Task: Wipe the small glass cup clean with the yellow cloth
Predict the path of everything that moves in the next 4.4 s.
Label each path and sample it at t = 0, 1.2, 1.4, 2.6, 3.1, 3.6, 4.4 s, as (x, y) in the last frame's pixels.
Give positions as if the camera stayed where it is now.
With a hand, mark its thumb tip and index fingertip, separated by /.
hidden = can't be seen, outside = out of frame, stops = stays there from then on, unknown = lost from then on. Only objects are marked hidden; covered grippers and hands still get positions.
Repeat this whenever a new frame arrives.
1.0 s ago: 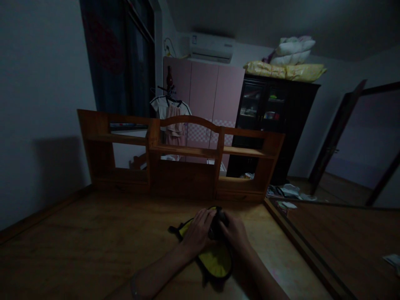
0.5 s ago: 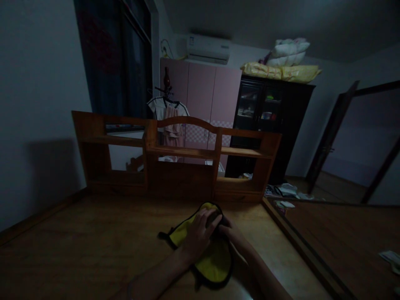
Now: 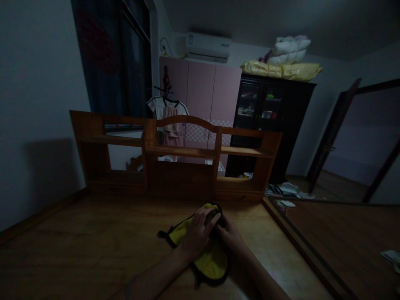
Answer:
left hand: (205, 229)/(221, 216) (208, 229)/(222, 218) (206, 232)/(222, 217) (208, 231)/(222, 218) (208, 234)/(222, 218) (209, 234)/(222, 218) (215, 239)/(222, 217)

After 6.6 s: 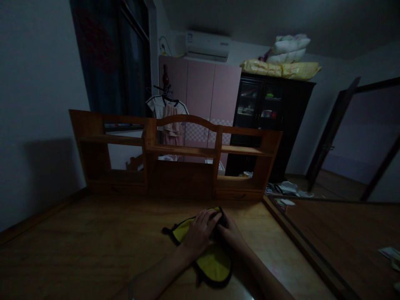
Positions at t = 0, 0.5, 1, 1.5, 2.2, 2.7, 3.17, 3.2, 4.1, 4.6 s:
left hand: (215, 238)/(222, 215) (215, 239)/(222, 214) (215, 237)/(222, 214) (215, 236)/(221, 213) (213, 234)/(219, 212) stops

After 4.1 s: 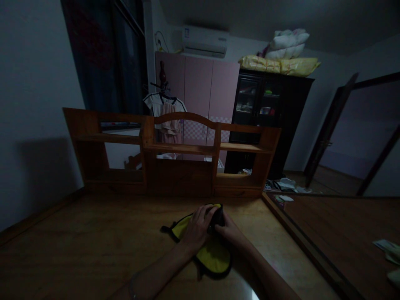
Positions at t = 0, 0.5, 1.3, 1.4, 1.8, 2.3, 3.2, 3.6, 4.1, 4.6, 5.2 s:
left hand: (211, 226)/(219, 207) (213, 229)/(218, 207) (215, 230)/(219, 208) (215, 230)/(219, 208) (216, 232)/(218, 208) (215, 233)/(218, 208) (208, 220)/(215, 205) (207, 221)/(217, 206) (204, 223)/(218, 207) (209, 223)/(216, 205) (215, 226)/(217, 207)
right hand: (216, 226)/(214, 208) (213, 219)/(213, 208) (216, 216)/(213, 209) (217, 218)/(214, 209) (219, 220)/(216, 209) (220, 217)/(215, 214) (212, 222)/(210, 214) (212, 223)/(210, 214) (214, 218)/(210, 215) (218, 216)/(214, 215) (218, 216)/(215, 214)

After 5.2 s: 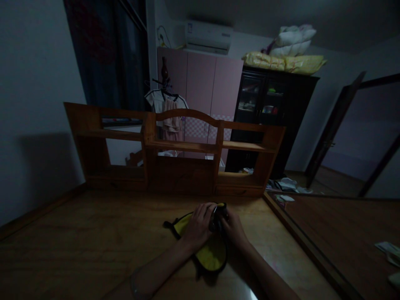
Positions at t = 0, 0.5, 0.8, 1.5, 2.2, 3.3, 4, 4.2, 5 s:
left hand: (216, 225)/(219, 206) (218, 233)/(219, 207) (220, 236)/(220, 208) (219, 240)/(221, 210) (218, 237)/(219, 210) (217, 236)/(220, 210) (209, 221)/(221, 209) (211, 221)/(222, 210) (210, 224)/(219, 205)
right hand: (219, 215)/(216, 212) (219, 216)/(217, 211) (219, 216)/(217, 212) (221, 217)/(218, 213) (219, 218)/(216, 212) (219, 222)/(216, 208) (215, 222)/(212, 214) (215, 221)/(212, 214) (221, 215)/(218, 216)

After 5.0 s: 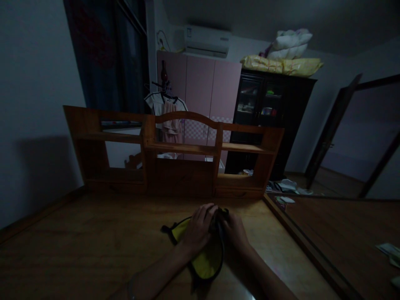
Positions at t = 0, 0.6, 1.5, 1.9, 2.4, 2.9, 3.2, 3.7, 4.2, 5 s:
yellow cloth with dark trim: (205, 249) (207, 249) (208, 250) (208, 251) (207, 251) (209, 253) (202, 252) (213, 241) (209, 248) (216, 245)
left hand: (210, 227)/(218, 208) (217, 229)/(217, 207) (217, 231)/(217, 208) (218, 231)/(217, 208) (218, 233)/(218, 209) (216, 230)/(216, 207) (209, 230)/(219, 209) (219, 233)/(221, 209) (219, 231)/(216, 206) (216, 232)/(221, 208)
right hand: (220, 217)/(217, 218) (221, 212)/(217, 209) (220, 213)/(218, 207) (220, 215)/(218, 208) (219, 221)/(217, 206) (219, 216)/(216, 215) (216, 222)/(213, 211) (223, 216)/(218, 206) (217, 216)/(214, 213) (223, 216)/(220, 211)

